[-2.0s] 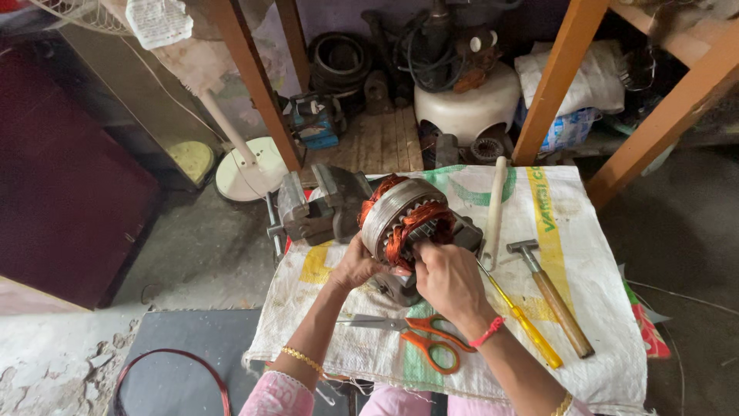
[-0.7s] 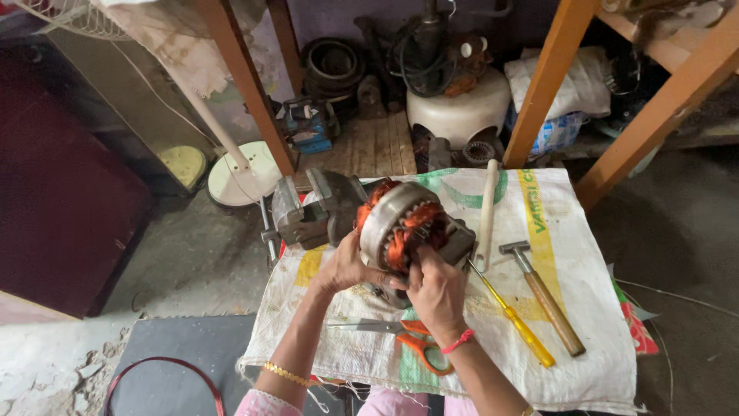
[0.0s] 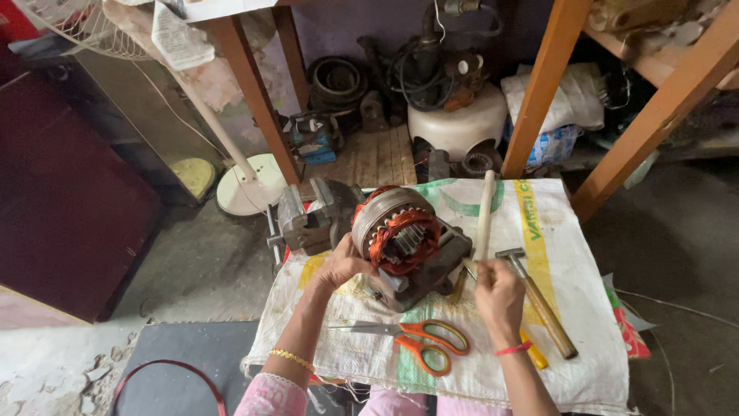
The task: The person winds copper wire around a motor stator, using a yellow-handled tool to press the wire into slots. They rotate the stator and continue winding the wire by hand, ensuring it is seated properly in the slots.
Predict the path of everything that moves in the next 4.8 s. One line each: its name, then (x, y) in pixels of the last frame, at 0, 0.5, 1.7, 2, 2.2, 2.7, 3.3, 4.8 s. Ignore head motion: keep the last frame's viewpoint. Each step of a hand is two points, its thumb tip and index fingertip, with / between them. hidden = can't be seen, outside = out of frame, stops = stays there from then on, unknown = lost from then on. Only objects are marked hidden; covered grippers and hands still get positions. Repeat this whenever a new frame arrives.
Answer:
small flat wooden stick: (470, 267) (460, 291) hidden hidden hidden hidden hidden hidden
right hand: (481, 263)/(481, 264) (437, 205)/(398, 179) (474, 201)/(421, 193) (464, 204)/(419, 199) (465, 204)/(423, 199) (424, 244)/(425, 258) (412, 242)/(429, 270) (416, 241)/(419, 270)

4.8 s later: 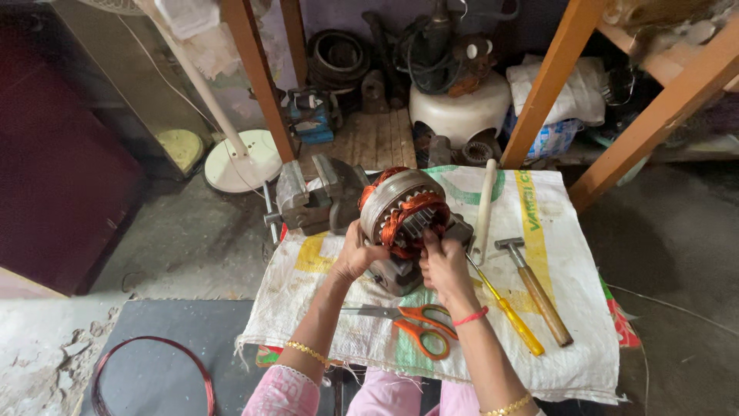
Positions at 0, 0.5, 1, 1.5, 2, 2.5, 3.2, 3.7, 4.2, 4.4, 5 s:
left hand: (386, 254)/(392, 229) (387, 251)/(391, 226) (374, 253)/(387, 223) (373, 207)/(377, 195) (392, 218)/(394, 210) (389, 211)/(386, 213) (391, 216)/(392, 207) (389, 222)/(387, 218) (390, 221)/(384, 219) (388, 218)/(386, 219) (378, 216)/(388, 211)
right hand: (428, 228)/(429, 257) (400, 251)/(412, 232) (412, 247)/(416, 233) (412, 243)/(415, 234) (412, 246)/(415, 232) (427, 244)/(424, 235) (422, 244)/(426, 237) (419, 246)/(421, 237) (420, 246)/(428, 238) (420, 247)/(427, 244) (420, 247)/(423, 229)

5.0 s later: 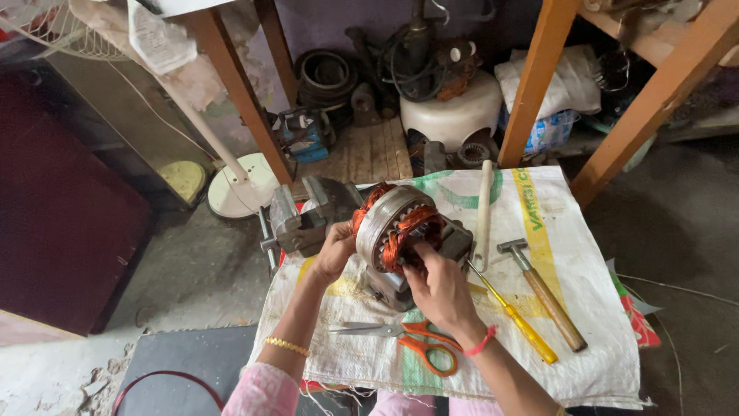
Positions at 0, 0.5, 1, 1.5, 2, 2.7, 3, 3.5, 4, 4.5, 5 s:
left hand: (368, 234)/(378, 228) (381, 293)/(370, 220) (397, 277)/(382, 231) (392, 281)/(385, 231) (390, 280)/(386, 237) (390, 275)/(380, 234) (390, 275)/(380, 235) (391, 273)/(382, 243) stops
right hand: (409, 265)/(410, 246) (413, 267)/(411, 255) (404, 261)/(409, 238) (405, 269)/(413, 236) (401, 266)/(417, 243) (400, 262)/(417, 242) (393, 260)/(416, 252) (402, 262)/(418, 255) (468, 302)/(469, 289) (412, 254)/(413, 251) (398, 252)/(405, 255)

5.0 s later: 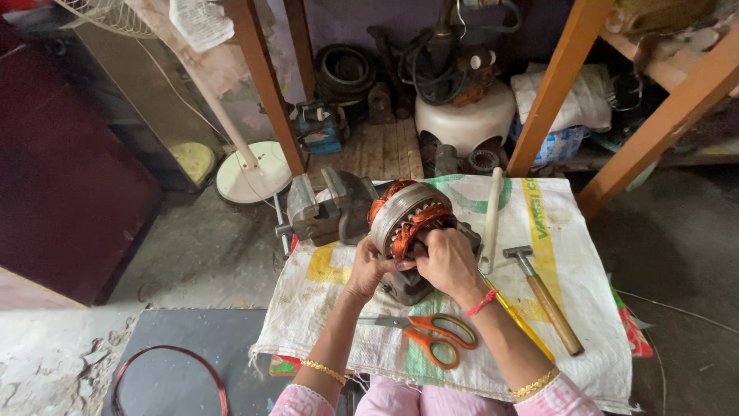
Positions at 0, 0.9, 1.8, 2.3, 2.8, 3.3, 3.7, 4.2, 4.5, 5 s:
left hand: (410, 267)/(403, 240) (409, 268)/(402, 239) (413, 273)/(390, 213) stops
right hand: (416, 245)/(423, 249) (417, 250)/(427, 252) (431, 256)/(428, 255) (425, 246)/(436, 250) (435, 256)/(430, 256) (428, 243)/(427, 247) (421, 256)/(431, 255) (423, 258)/(432, 255) (424, 257)/(425, 257) (425, 242)/(425, 244)

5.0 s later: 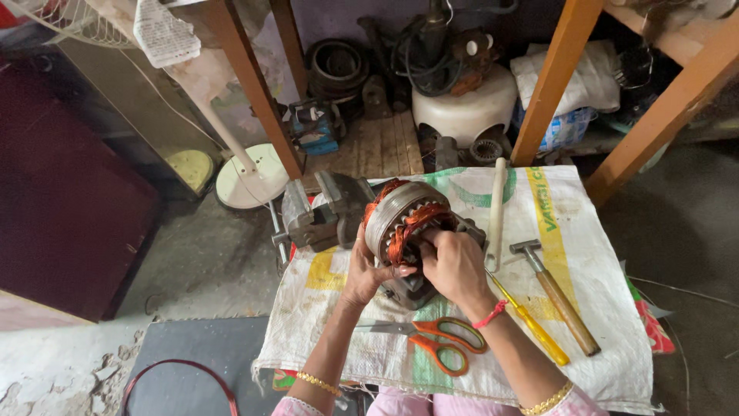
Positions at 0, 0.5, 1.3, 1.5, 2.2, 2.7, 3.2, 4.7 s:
right hand: (424, 243)/(424, 245) (427, 246)/(424, 238) (430, 255)/(429, 251) (434, 246)/(432, 248) (420, 246)/(426, 252) (413, 259)/(427, 256) (412, 263)/(426, 248) (434, 252)/(442, 248)

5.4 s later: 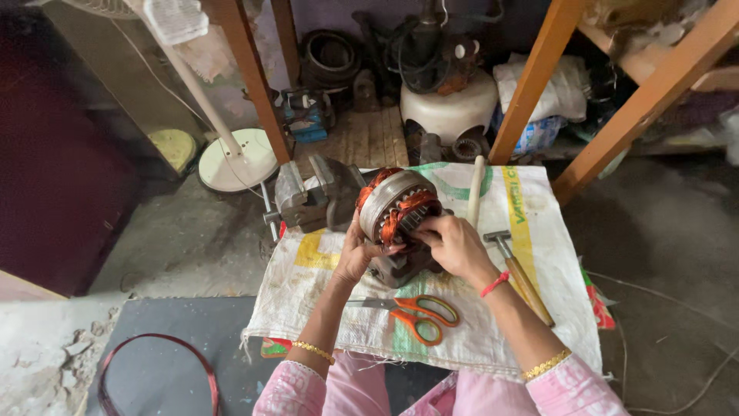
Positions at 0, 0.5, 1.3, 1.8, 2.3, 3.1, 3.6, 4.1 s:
left hand: (396, 252)/(376, 198) (396, 257)/(383, 203) (396, 249)/(384, 202) (395, 245)/(380, 195) (403, 248)/(383, 196) (392, 255)/(384, 212) stops
right hand: (422, 234)/(417, 232) (473, 254)/(473, 255) (438, 224)/(440, 216) (421, 221)/(433, 224) (425, 224)/(430, 242) (423, 255)/(416, 231) (422, 244)/(416, 236) (409, 246)/(411, 235)

